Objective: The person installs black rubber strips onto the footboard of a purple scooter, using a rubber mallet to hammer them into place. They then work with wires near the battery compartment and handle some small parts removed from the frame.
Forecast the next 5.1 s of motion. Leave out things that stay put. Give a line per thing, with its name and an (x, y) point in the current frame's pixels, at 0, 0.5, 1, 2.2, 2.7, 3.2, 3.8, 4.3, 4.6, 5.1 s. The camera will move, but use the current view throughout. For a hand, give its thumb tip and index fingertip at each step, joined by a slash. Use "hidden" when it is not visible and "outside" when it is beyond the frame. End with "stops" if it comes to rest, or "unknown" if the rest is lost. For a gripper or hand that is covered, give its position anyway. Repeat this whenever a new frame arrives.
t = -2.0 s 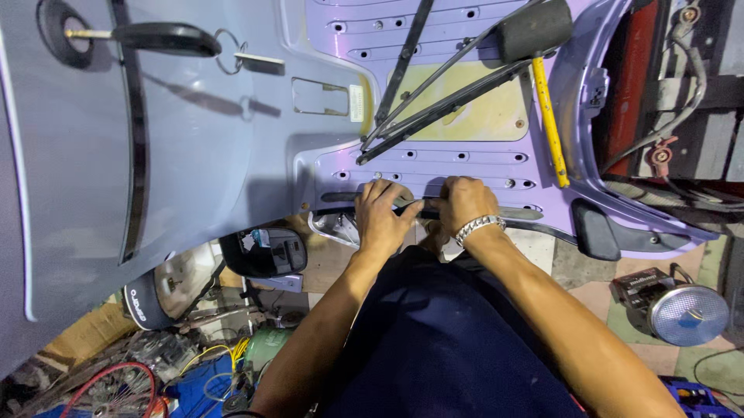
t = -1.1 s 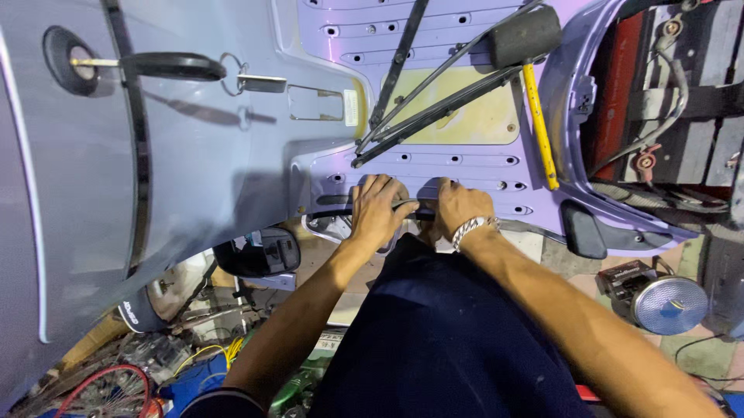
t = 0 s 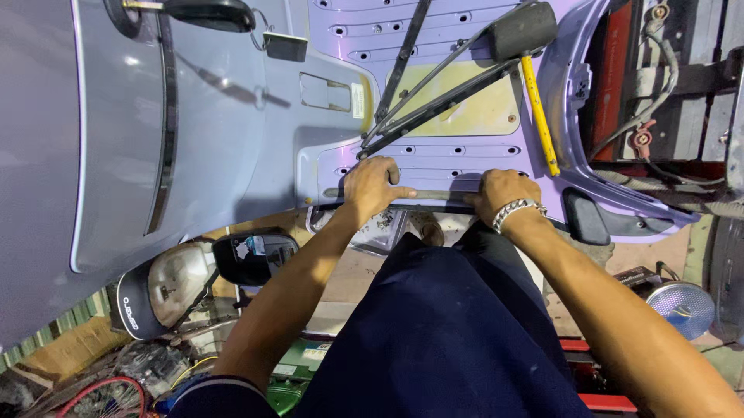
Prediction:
rubber mallet with yellow handle: (528, 67) (528, 67) (528, 67) (528, 67) (528, 67) (528, 67) (528, 67) (528, 67) (526, 49) (457, 210)
left hand: (413, 197)/(391, 185) (458, 195)/(456, 183) (470, 198)/(459, 191) (498, 203)/(496, 192) (516, 204)/(507, 193) (514, 200)/(508, 186) (487, 211)/(487, 194) (423, 227)/(402, 198) (418, 241)/(410, 206) (386, 233)/(384, 200)
right hand: (468, 200)/(489, 193) (479, 194)/(496, 188) (477, 193)/(498, 180) (531, 199)/(536, 190) (528, 197)/(546, 197) (532, 198)/(536, 192) (525, 193)/(544, 186) (525, 179)/(544, 161) (519, 88)/(539, 61) (466, 230)/(465, 237)

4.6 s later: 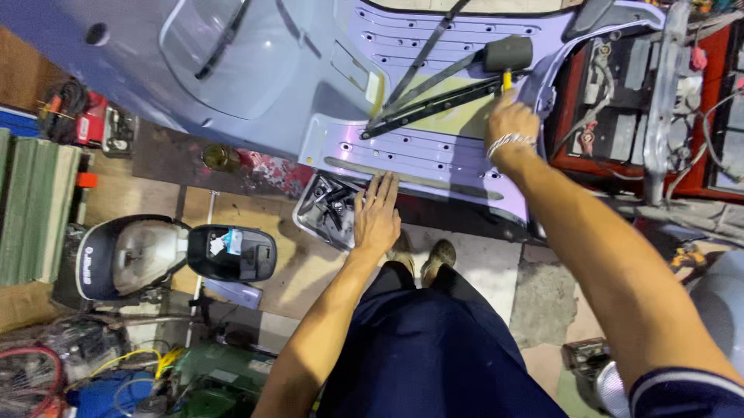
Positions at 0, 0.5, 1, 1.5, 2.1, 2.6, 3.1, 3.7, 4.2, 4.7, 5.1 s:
rubber mallet with yellow handle: (507, 77) (435, 174) (394, 182) (378, 170) (406, 177) (421, 183) (451, 183) (447, 190) (473, 204) (491, 198) (492, 194)
left hand: (396, 213)/(395, 175) (369, 203)/(374, 169) (350, 197)/(357, 170) (337, 195)/(340, 170) (351, 198)/(355, 172) (361, 201)/(372, 167) (363, 199)/(372, 163) (363, 201)/(373, 163) (410, 213)/(432, 178) stops
right hand: (499, 109)/(516, 91) (440, 196)/(438, 209) (403, 203)/(414, 210) (389, 194)/(398, 202) (414, 203)/(422, 208) (431, 205)/(439, 213) (456, 210)/(461, 214) (454, 219)/(463, 223) (476, 224)/(488, 234) (497, 221)/(505, 228) (500, 218)/(508, 229)

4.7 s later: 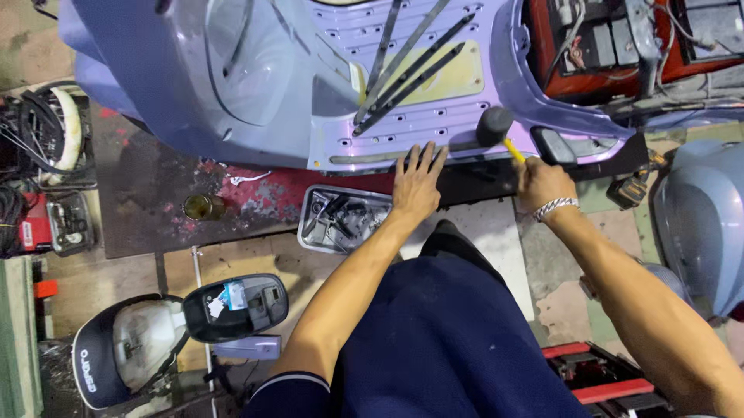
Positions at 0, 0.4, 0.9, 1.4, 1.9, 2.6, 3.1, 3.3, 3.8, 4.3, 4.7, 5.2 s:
rubber mallet with yellow handle: (507, 143) (506, 139) (461, 138) (399, 155) (394, 154) (407, 161) (486, 159) (537, 145) outside (686, 9) (681, 14) (679, 5)
black rubber strip: (402, 53) (402, 53) (402, 53) (402, 53) (402, 53) (402, 53) (402, 53) (402, 53) (402, 53) (402, 53) (402, 53) (405, 29)
left hand: (431, 193)/(443, 148) (428, 189)/(444, 146) (378, 200)/(378, 155) (365, 200)/(357, 161) (364, 198)/(356, 161) (364, 202)/(358, 161) (399, 176)/(386, 149) (472, 175)/(466, 142) (471, 149)/(462, 125) (383, 145)/(376, 138) (355, 126)/(346, 122) (373, 102)/(368, 98)
right hand: (518, 164)/(525, 170) (519, 160)/(528, 170) (476, 162)/(484, 169) (418, 176)/(429, 178) (411, 175)/(423, 177) (421, 177)/(433, 182) (482, 190)/(486, 207) (535, 186)/(534, 203) (718, 26)/(720, 25) (669, 61)/(680, 53) (685, 59)/(687, 66) (549, 72)/(549, 68)

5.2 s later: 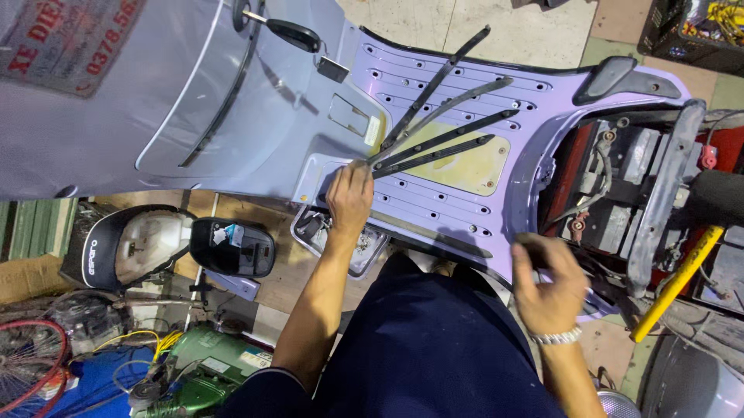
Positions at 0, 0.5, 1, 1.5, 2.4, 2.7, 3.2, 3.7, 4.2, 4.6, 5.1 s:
black rubber strip: (430, 114) (402, 216) (404, 195) (409, 208) (399, 206) (398, 205) (402, 215) (395, 226) (384, 216) (390, 216) (392, 220)
black rubber strip: (448, 136) (448, 136) (448, 136) (453, 134) (459, 120) stops
left hand: (369, 172)/(365, 167) (347, 252)/(337, 247) (335, 187)/(330, 180) (390, 175)/(392, 149) (338, 197)/(336, 184) (334, 193)/(332, 188) (339, 183)/(342, 182) (339, 192)/(335, 189) (335, 190)/(333, 186) (343, 183)/(340, 180) (338, 190)/(329, 177)
right hand: (518, 245)/(522, 239) (452, 194)/(450, 176) (476, 230)/(482, 216) (498, 253)/(511, 237) (476, 239)/(472, 221) (413, 225)/(413, 200) (375, 198)/(373, 185) (374, 214)/(380, 207) (372, 209)/(377, 199) (370, 197)/(380, 194) (368, 202)/(376, 196)

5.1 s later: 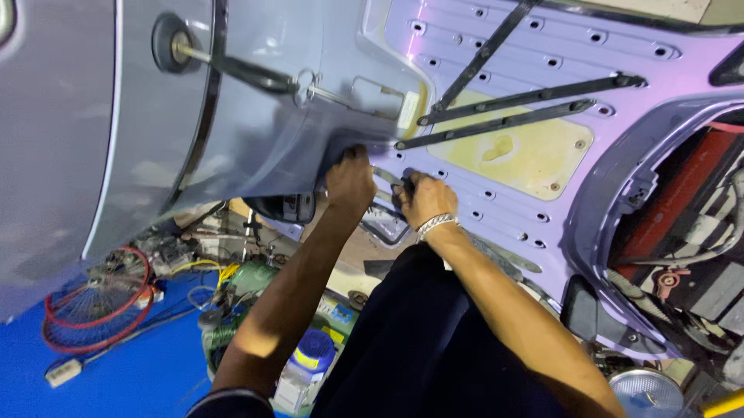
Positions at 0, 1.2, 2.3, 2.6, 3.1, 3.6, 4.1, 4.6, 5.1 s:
black rubber strip: (430, 207) (446, 203) (447, 199) (458, 213) (460, 208) stops
left hand: (370, 170)/(361, 154) (409, 184)/(398, 176) (417, 188)/(401, 168) (450, 222)/(450, 204) (467, 220)/(454, 206) (464, 212)/(453, 198) (475, 219)/(467, 193) (532, 249)/(526, 239) (532, 245)/(527, 231)
right hand: (401, 191)/(412, 184) (425, 192)/(442, 189) (458, 211)/(471, 204) (477, 234)/(486, 228) (479, 221)/(494, 226) (488, 216)/(500, 204) (521, 238)/(536, 234) (544, 247)/(552, 249) (545, 246)/(553, 255)

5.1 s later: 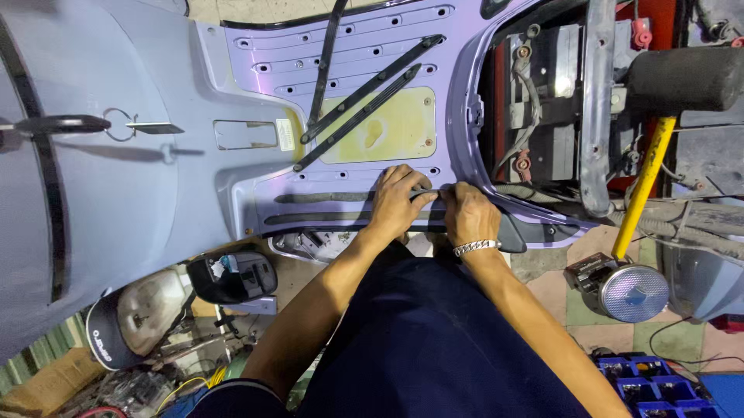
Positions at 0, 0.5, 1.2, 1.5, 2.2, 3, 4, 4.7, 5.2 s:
rubber mallet with yellow handle: (665, 128) (665, 128) (682, 108) (666, 234) (434, 208) (417, 191) (361, 197) (326, 199) (318, 191)
left hand: (434, 196)/(425, 188) (436, 199)/(421, 189) (387, 225)/(363, 197) (393, 234)/(370, 198) (381, 240)/(361, 203) (373, 247)/(353, 210) (323, 248)/(296, 212) (301, 247)/(283, 213) (282, 252)/(261, 221)
right hand: (447, 193)/(457, 197) (454, 200)/(457, 194) (658, 163)/(677, 144) (627, 288)/(641, 264) (433, 228)/(443, 225) (420, 204)/(433, 207) (362, 216)/(374, 214) (332, 212)/(344, 208) (323, 207)/(336, 204)

